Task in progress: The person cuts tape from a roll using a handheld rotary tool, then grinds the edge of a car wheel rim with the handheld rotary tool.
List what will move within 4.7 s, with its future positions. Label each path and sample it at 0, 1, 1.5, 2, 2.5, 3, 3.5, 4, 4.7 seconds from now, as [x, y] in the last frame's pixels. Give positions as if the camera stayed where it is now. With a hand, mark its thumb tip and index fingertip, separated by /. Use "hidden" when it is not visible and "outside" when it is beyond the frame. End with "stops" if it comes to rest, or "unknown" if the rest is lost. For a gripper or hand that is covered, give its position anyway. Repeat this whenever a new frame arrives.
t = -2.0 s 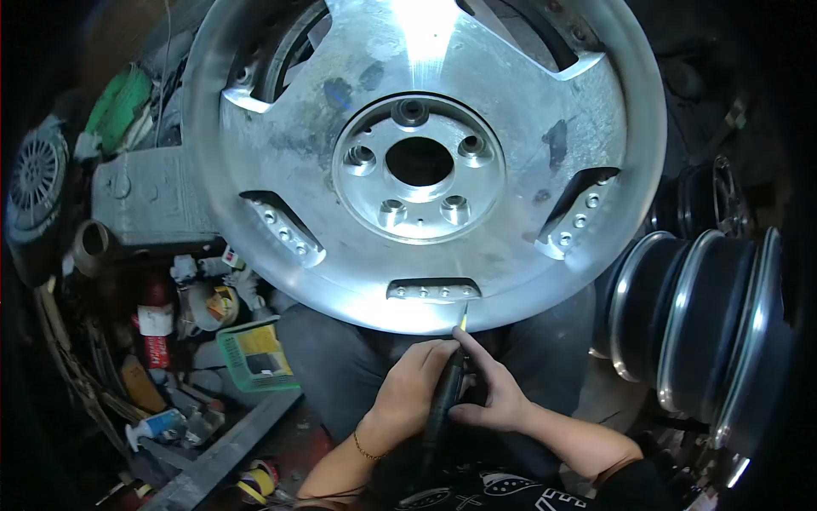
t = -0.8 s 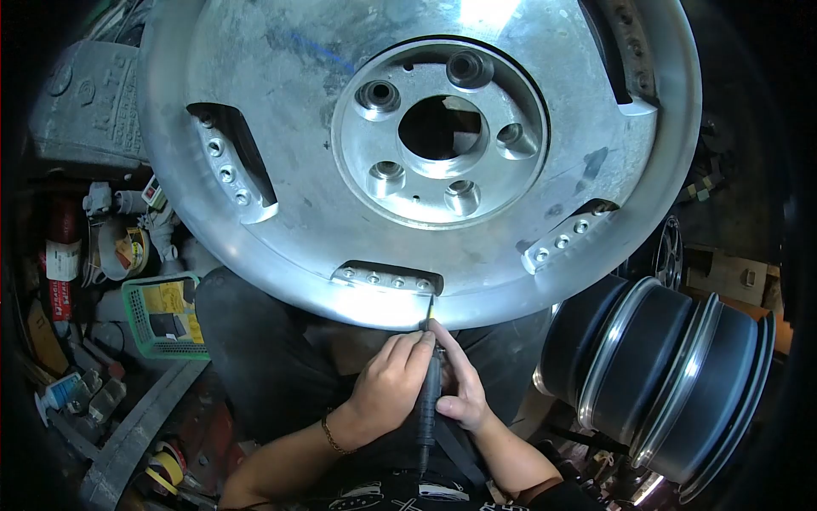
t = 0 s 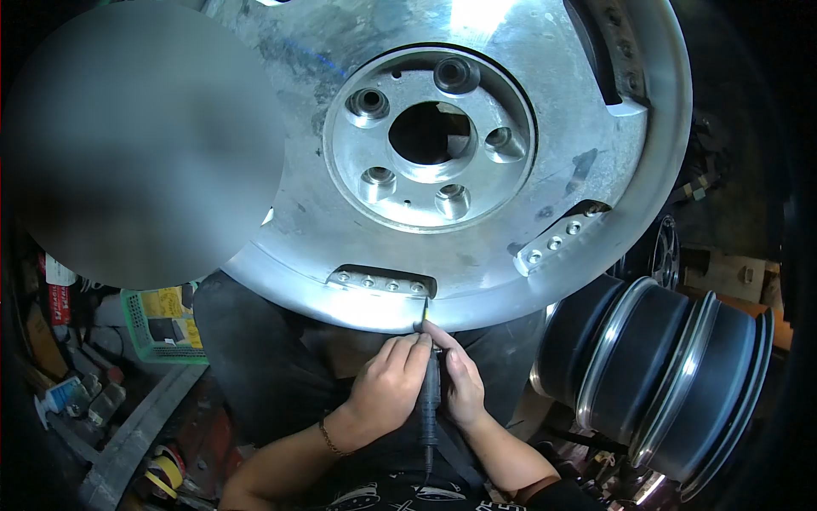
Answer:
black handheld rotary tool: [429, 390] [389, 377] [412, 390] [419, 392] [425, 390] [423, 389] [429, 391] stops
left hand: [418, 367]/[425, 335] [407, 342]/[408, 328] [420, 365]/[423, 343] [420, 377]/[427, 342] [417, 370]/[426, 340] [414, 369]/[423, 343] stops
right hand: [450, 354]/[428, 323] [431, 338]/[412, 320] [444, 346]/[427, 326] [435, 347]/[416, 330] [441, 348]/[422, 329] [436, 348]/[420, 331] [441, 353]/[425, 335] stops

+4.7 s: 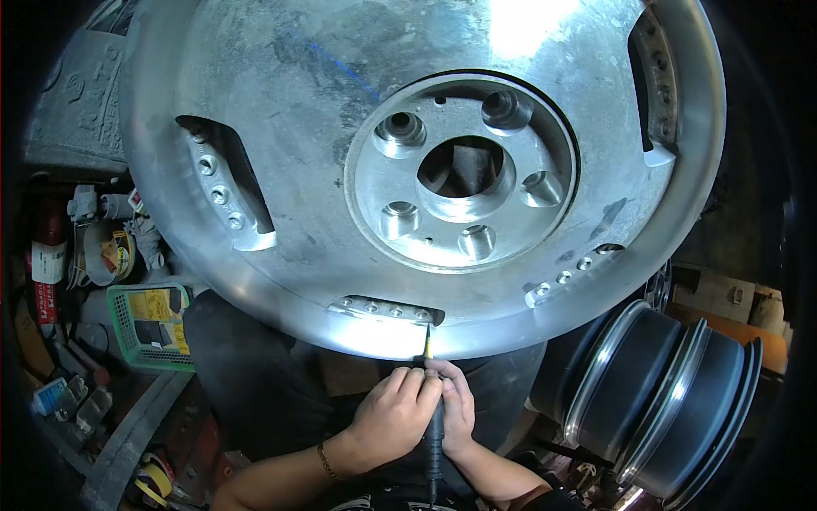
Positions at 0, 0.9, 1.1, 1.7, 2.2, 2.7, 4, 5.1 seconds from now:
left hand: [420, 405]/[431, 379] [425, 405]/[435, 381] [425, 406]/[435, 381] [425, 404]/[435, 380] [423, 404]/[432, 375] outside/[363, 490] [429, 399]/[425, 381] [437, 392]/[428, 377]

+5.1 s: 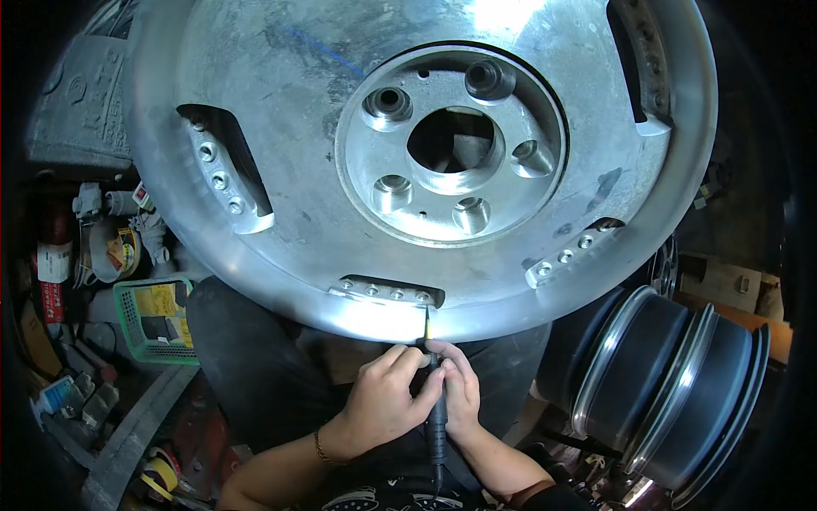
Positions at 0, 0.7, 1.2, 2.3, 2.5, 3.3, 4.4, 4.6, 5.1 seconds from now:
black handheld rotary tool: [437, 406] [440, 407] [441, 407] [440, 407] [436, 406] [424, 403] [422, 398] [411, 394] [398, 390]
left hand: [438, 374]/[429, 359] [442, 373]/[433, 361] [439, 373]/[431, 361] [440, 370]/[433, 361] [433, 369]/[426, 360] [425, 405]/[433, 358] [431, 392]/[426, 346] [429, 389]/[423, 345] [424, 381]/[414, 339]

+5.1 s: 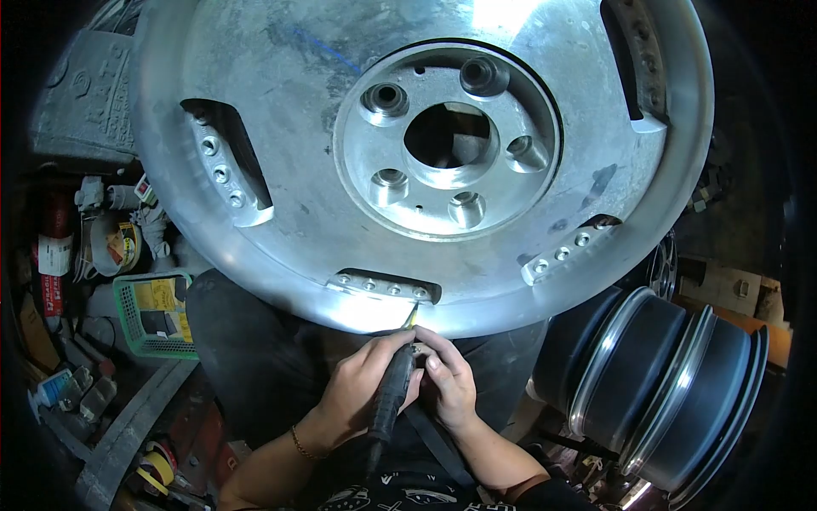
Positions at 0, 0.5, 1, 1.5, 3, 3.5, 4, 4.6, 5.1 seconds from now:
black handheld rotary tool: [393, 385] [392, 386] [394, 388] [403, 390] [417, 396] [419, 397] [423, 399] stops
left hand: [419, 375]/[410, 333] [417, 372]/[410, 334] [414, 366]/[412, 337] [411, 371]/[411, 340] [421, 379]/[422, 348] [414, 379]/[423, 346] [417, 381]/[427, 350] stops

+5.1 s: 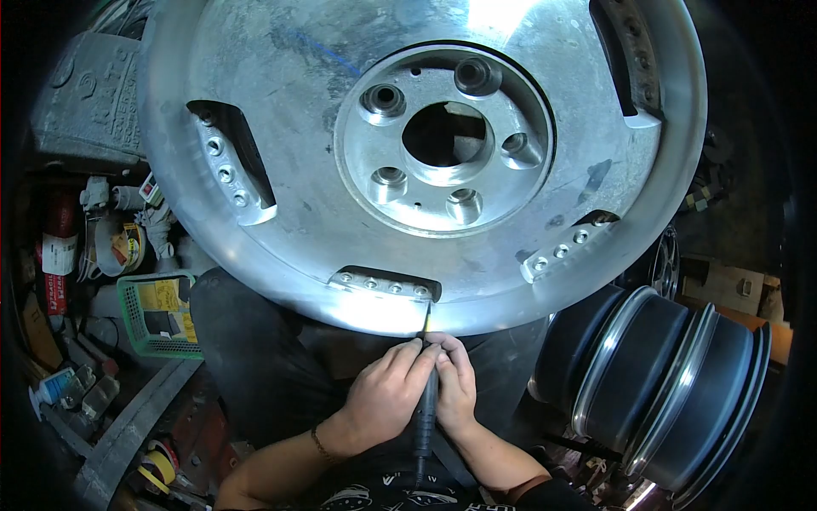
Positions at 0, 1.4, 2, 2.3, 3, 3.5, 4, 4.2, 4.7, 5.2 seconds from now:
black handheld rotary tool: [426, 397] [376, 370] [355, 359] [356, 364] [370, 371] [374, 374] [378, 377] [384, 379] [392, 383] [399, 385]
left hand: [421, 378]/[432, 345] [408, 355]/[403, 318] [397, 342]/[390, 312] [395, 343]/[387, 314] [404, 347]/[398, 317] [408, 353]/[401, 318] [407, 358]/[401, 323] [412, 359]/[408, 325] [409, 364]/[410, 329] [417, 367]/[416, 330]
right hand: [439, 354]/[427, 336] [409, 383]/[417, 324] [393, 392]/[402, 326] [393, 396]/[400, 327] [402, 390]/[410, 329] [405, 390]/[412, 331] [409, 386]/[412, 333] [415, 382]/[418, 335] [414, 378]/[418, 339] [419, 374]/[423, 339]

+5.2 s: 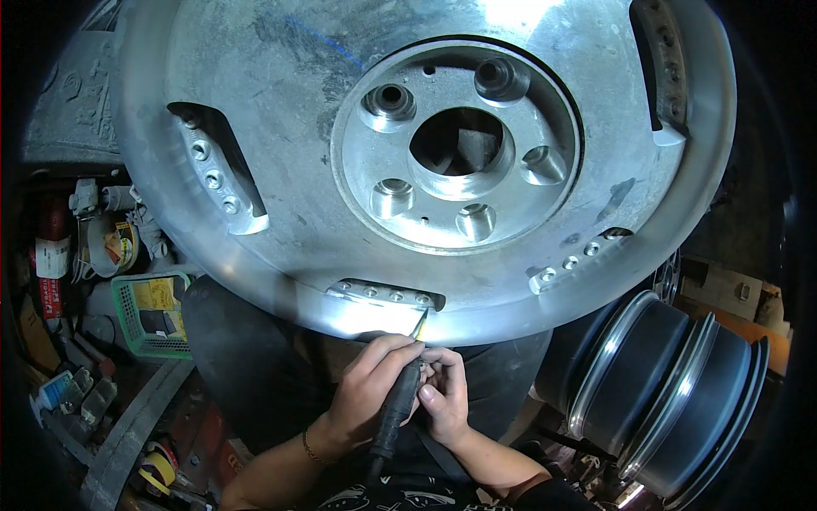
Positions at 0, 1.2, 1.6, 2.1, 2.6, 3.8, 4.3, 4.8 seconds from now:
black handheld rotary tool: [401, 400] [414, 410] [416, 412] [416, 413] [417, 414] [426, 410] stops
left hand: [419, 383]/[419, 346] [416, 383]/[425, 358] stops
right hand: [421, 390]/[425, 351] [429, 374]/[429, 361] [431, 373]/[432, 363] [425, 374]/[428, 364] [427, 375]/[430, 366] [434, 374]/[437, 367] [442, 377]/[437, 367] [442, 375]/[437, 364]

